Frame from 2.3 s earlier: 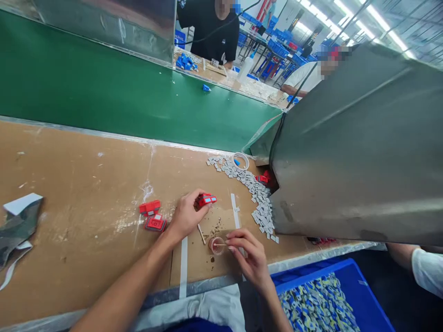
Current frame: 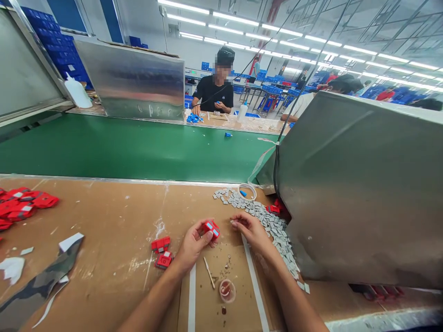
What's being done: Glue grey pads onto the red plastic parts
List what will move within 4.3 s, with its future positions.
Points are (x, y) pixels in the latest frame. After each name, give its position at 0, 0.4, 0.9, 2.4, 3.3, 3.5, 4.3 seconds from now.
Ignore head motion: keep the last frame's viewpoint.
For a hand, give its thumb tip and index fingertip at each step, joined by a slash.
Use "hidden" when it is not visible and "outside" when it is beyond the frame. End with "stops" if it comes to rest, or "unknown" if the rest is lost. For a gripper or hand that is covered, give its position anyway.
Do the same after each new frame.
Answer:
small grey pad: (233, 221) (227, 229) (220, 231) (215, 231) (212, 229) (215, 228) (218, 228)
right hand: (232, 222)/(230, 220) (226, 227)/(225, 228) (220, 230)/(220, 233) (217, 232)/(216, 235) (214, 232)/(213, 224) stops

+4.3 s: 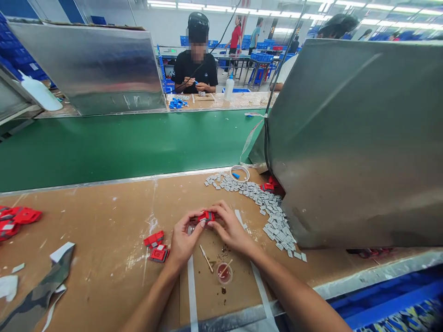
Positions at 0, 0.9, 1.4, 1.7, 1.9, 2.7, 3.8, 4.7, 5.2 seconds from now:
red plastic part: (207, 216) (204, 220) (361, 255) (371, 243) (357, 250) stops
red plastic part: (154, 239) (154, 239) hidden hidden hidden (207, 232) (211, 233) (206, 227) (203, 228)
thin wooden glue stick: (226, 267) (226, 267) (226, 267) (226, 267) (226, 267) (228, 272) (214, 226) (227, 269) (229, 269)
left hand: (206, 221)/(204, 214) (200, 230)/(201, 212) unknown
right hand: (208, 220)/(204, 213) (216, 226)/(222, 232) (370, 263)/(369, 267) (370, 246)/(367, 244) (375, 270)/(366, 266) (228, 269)/(225, 274) (219, 225)/(218, 228) (228, 274)/(221, 270) (261, 212)/(256, 213)

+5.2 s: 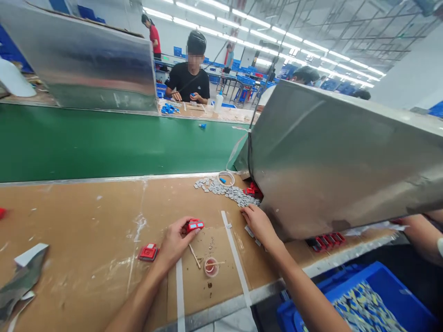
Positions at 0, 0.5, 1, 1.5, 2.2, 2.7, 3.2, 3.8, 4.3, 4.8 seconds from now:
small grey pad: hidden (210, 212) (207, 218) (204, 222) (202, 225) (200, 227) (198, 229) (197, 228) (201, 219) (201, 223)
left hand: (199, 228)/(199, 223) (197, 225)/(196, 213) (198, 224)/(202, 215) (201, 225)/(201, 217) (200, 227)/(199, 220) (199, 232)/(197, 225) (195, 235)/(197, 226) (193, 235)/(197, 225) (195, 228)/(196, 223) (197, 227)/(194, 231)
right hand: (244, 213)/(240, 214) (209, 211)/(206, 211) (205, 217)/(205, 219) (203, 220)/(205, 225) (204, 224)/(200, 230) (201, 226)/(202, 233) (203, 228)/(200, 234) (204, 229)/(199, 229) (200, 227)/(200, 218) (200, 230)/(196, 220)

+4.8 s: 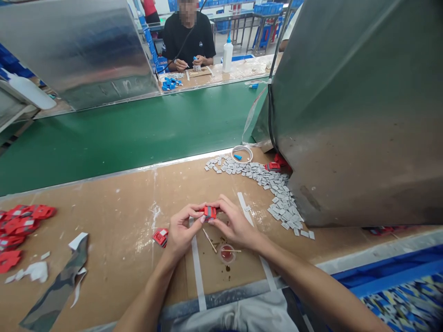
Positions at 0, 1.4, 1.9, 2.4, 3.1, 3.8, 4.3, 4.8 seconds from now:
red plastic part: (210, 212) (216, 227) (372, 252) (398, 221) hidden hidden hidden hidden
red plastic part: (161, 237) (161, 237) (161, 237) (173, 230) (190, 219) (204, 222) (206, 225) (207, 225)
thin wooden glue stick: (231, 250) (231, 250) (231, 250) (231, 250) (227, 254) (234, 247) (213, 218) (212, 220)
left hand: (205, 217)/(204, 220) (213, 234)/(221, 225) (182, 237)/(184, 217) unknown
right hand: (209, 219)/(204, 209) (224, 229)/(223, 234) (376, 255)/(369, 260) (399, 226)/(394, 223) (232, 252)/(226, 253) (243, 243)/(245, 243) (221, 218)/(222, 220) (217, 220)/(218, 225)

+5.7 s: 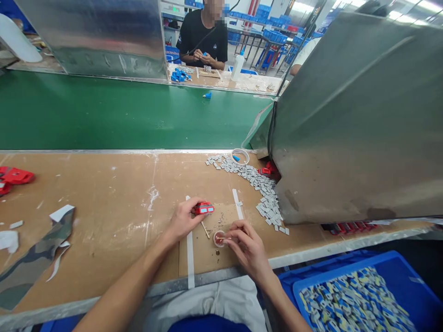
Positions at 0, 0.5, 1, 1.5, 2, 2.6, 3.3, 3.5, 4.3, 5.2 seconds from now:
small grey pad: hidden hidden hidden (235, 182) (225, 187) (210, 200) (209, 204) (208, 205) (205, 209) (209, 203)
left hand: (209, 213)/(209, 207) (207, 212)/(207, 207) (205, 212)/(207, 205) (205, 211)/(206, 196) (207, 209)/(205, 199) (207, 209)/(206, 198) (206, 211)/(207, 202) (205, 211)/(206, 203) (198, 213)/(204, 207) (205, 206)/(203, 208)
right hand: (228, 239)/(226, 236) (239, 174)/(239, 173) (241, 177)/(238, 175) (239, 183)/(234, 183) (224, 188)/(225, 191) (210, 200)/(211, 203) (212, 205)/(212, 211) (211, 205)/(210, 211) (210, 209)/(207, 206) (205, 209)/(205, 203)

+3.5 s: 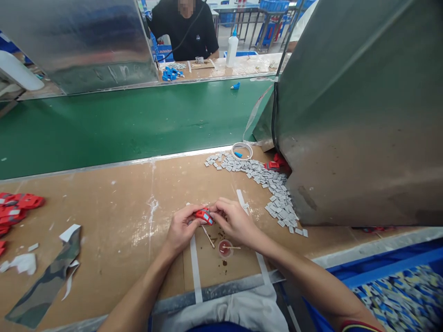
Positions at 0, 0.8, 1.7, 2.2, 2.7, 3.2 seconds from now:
red plastic part: (204, 216) (201, 223) (208, 211) (202, 207) (202, 213) (336, 259)
small grey pad: (208, 212) (204, 219) (208, 211) (204, 213) (200, 214) (335, 260)
left hand: (205, 219)/(207, 209) (197, 223)/(203, 216) (204, 215)/(202, 216) (201, 216)/(198, 199) (202, 218)/(203, 205) (188, 206)/(187, 197)
right hand: (211, 213)/(211, 219) (207, 220)/(205, 215) (203, 218)/(204, 211) (205, 214)/(205, 203) (206, 214)/(208, 219) (352, 270)/(350, 277)

